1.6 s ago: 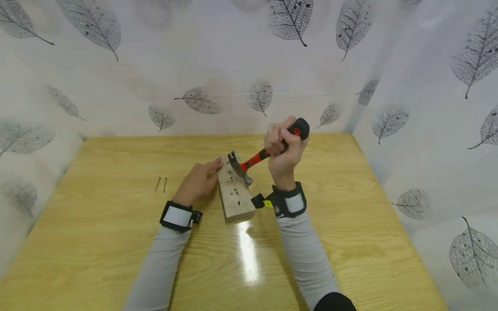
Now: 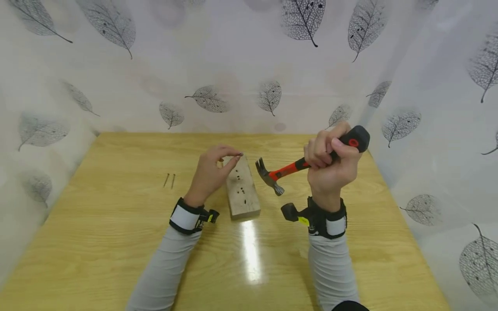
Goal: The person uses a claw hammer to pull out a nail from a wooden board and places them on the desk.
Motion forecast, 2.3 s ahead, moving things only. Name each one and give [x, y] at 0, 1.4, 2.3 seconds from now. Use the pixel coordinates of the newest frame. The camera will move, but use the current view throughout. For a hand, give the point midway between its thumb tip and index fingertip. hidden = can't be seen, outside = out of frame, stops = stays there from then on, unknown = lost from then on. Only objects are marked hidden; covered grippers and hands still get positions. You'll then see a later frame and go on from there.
small metal nail: [240, 155] [182, 177] hidden
left hand: [240, 156] [174, 185] [180, 172]
right hand: [331, 146] [321, 141] [324, 135]

